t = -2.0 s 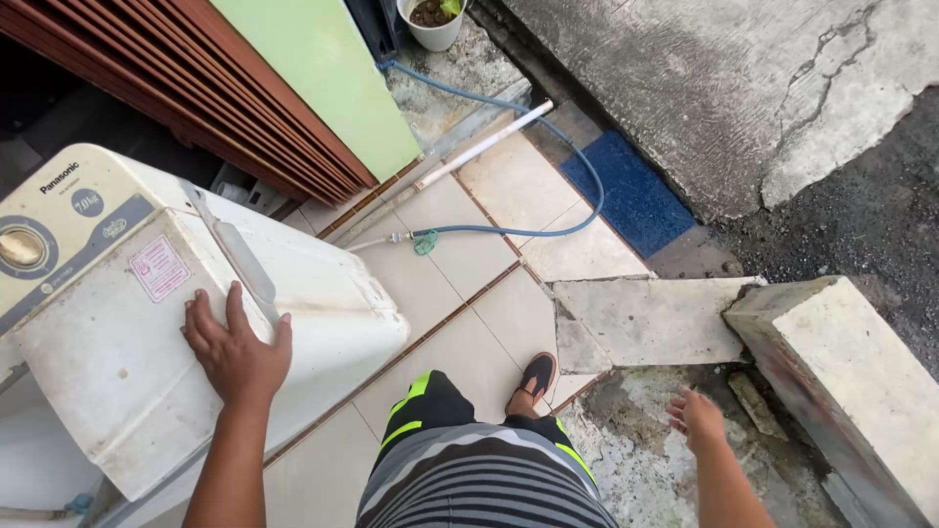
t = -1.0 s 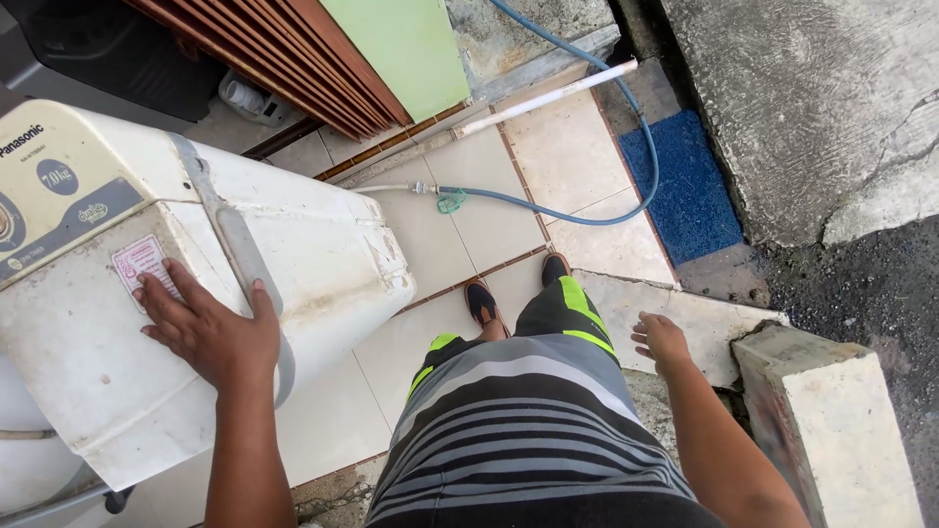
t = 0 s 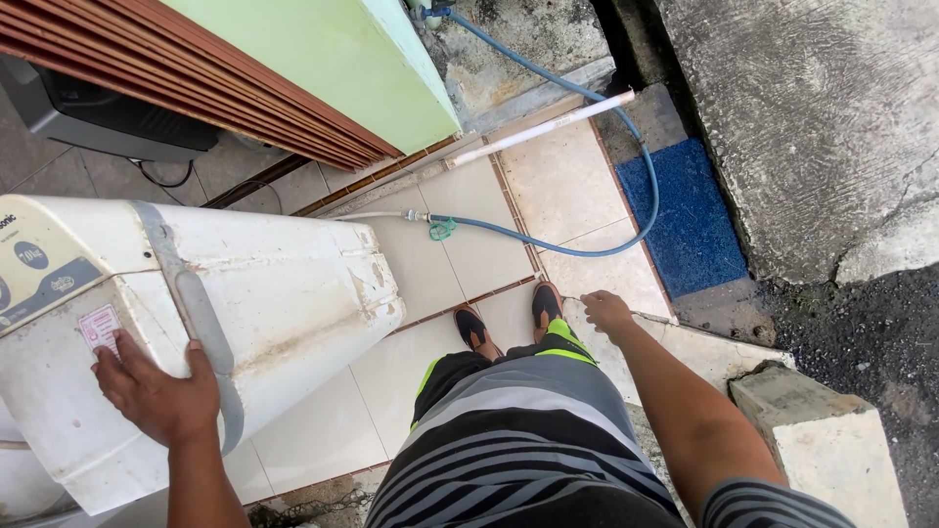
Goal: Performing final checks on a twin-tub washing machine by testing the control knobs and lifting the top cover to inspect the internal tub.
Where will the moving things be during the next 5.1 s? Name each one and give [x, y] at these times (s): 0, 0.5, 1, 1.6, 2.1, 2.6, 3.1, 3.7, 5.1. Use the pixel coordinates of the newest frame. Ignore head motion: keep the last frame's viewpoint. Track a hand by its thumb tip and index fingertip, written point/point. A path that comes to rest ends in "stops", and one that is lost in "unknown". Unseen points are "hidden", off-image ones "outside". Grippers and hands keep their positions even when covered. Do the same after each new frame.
left hand: [191, 346]/[117, 336] [193, 343]/[119, 333] [193, 343]/[121, 332] [191, 345]/[119, 335] [189, 350]/[118, 339] [187, 350]/[116, 337] [187, 351]/[115, 338] [190, 353]/[122, 339] [180, 366]/[125, 353]
right hand: [582, 295]/[587, 301] [595, 303]/[599, 310] [594, 293]/[597, 301] [601, 298]/[604, 304] [643, 310]/[647, 314] [628, 314]/[630, 318] [624, 320]/[627, 326] [585, 297]/[590, 302] unknown

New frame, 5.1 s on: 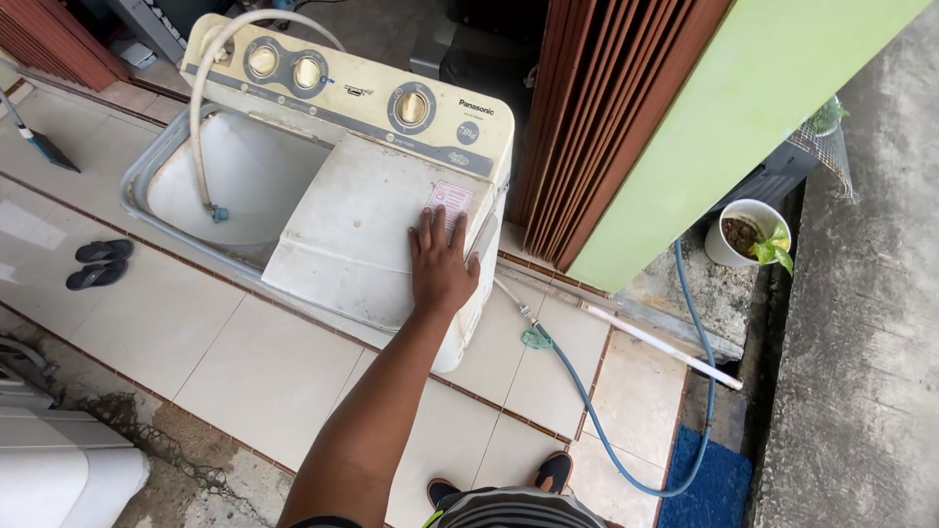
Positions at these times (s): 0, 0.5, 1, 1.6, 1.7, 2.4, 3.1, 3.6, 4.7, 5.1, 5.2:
left hand: [475, 256]/[465, 218] [448, 436]/[448, 414] outside outside [148, 508]/[161, 519] [166, 380]/[171, 395] [147, 105]/[158, 106] [188, 111]/[185, 100] stops

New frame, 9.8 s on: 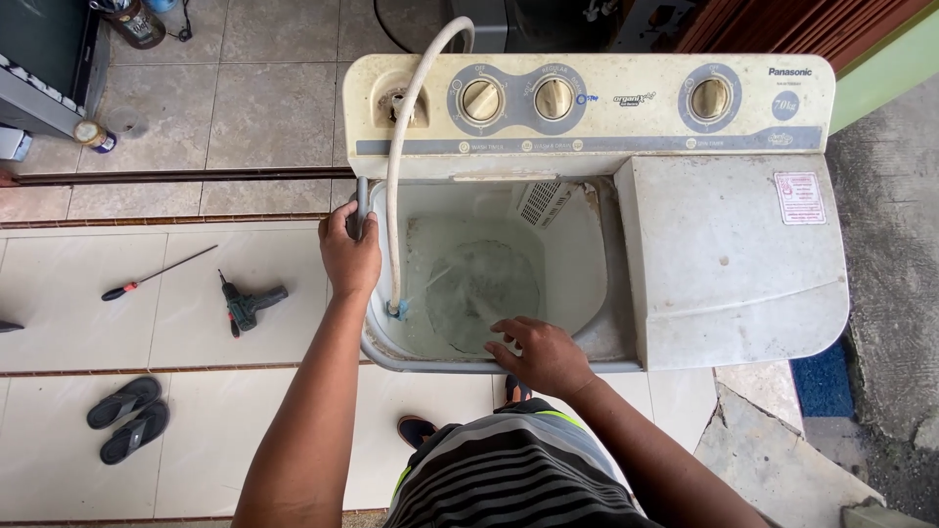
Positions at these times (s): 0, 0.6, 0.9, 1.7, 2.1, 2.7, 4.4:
left hand: [370, 218]/[355, 205] [368, 198]/[348, 199] [368, 181]/[354, 198] stops
right hand: [493, 345]/[495, 331] [563, 165]/[557, 151] [569, 91]/[570, 70] [544, 120]/[553, 76] [555, 111]/[552, 90] [552, 110]/[550, 87] [549, 116]/[553, 85]

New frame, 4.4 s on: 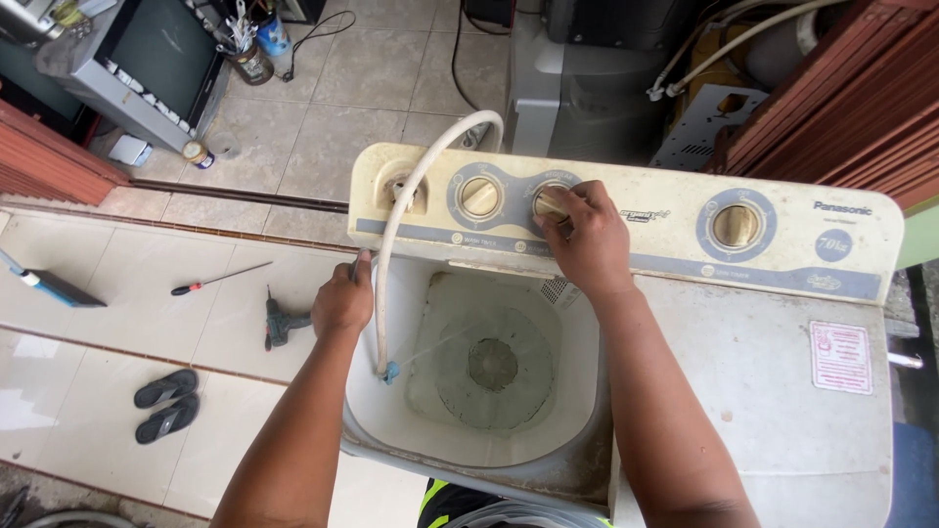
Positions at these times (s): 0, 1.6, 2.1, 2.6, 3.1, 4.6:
cream wash/drain selector knob: [552, 207] [556, 190] [550, 188] [552, 190] stops

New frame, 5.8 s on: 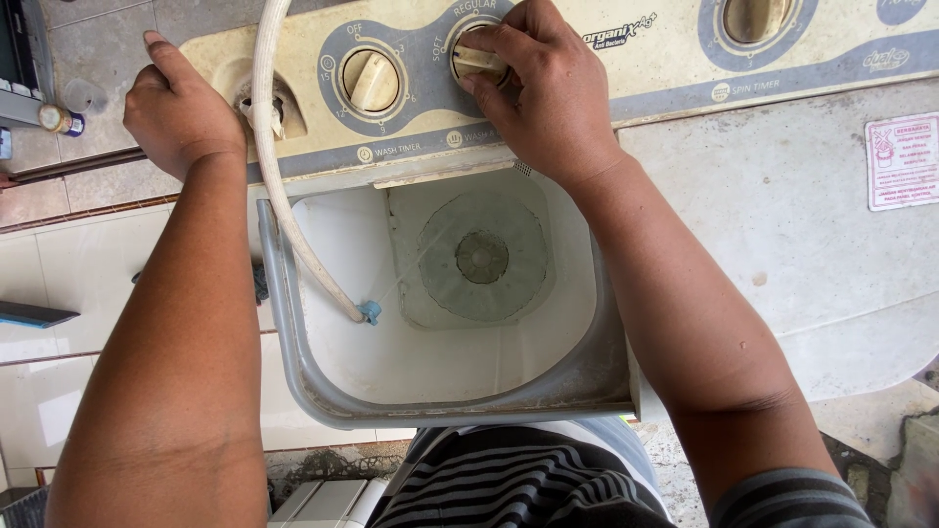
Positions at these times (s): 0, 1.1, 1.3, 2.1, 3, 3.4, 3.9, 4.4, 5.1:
right hand: [473, 80]/[469, 39] [471, 76]/[470, 40] [472, 77]/[468, 36] [491, 63]/outside outside outside outside [545, 2]/outside [540, 5]/[540, 2]

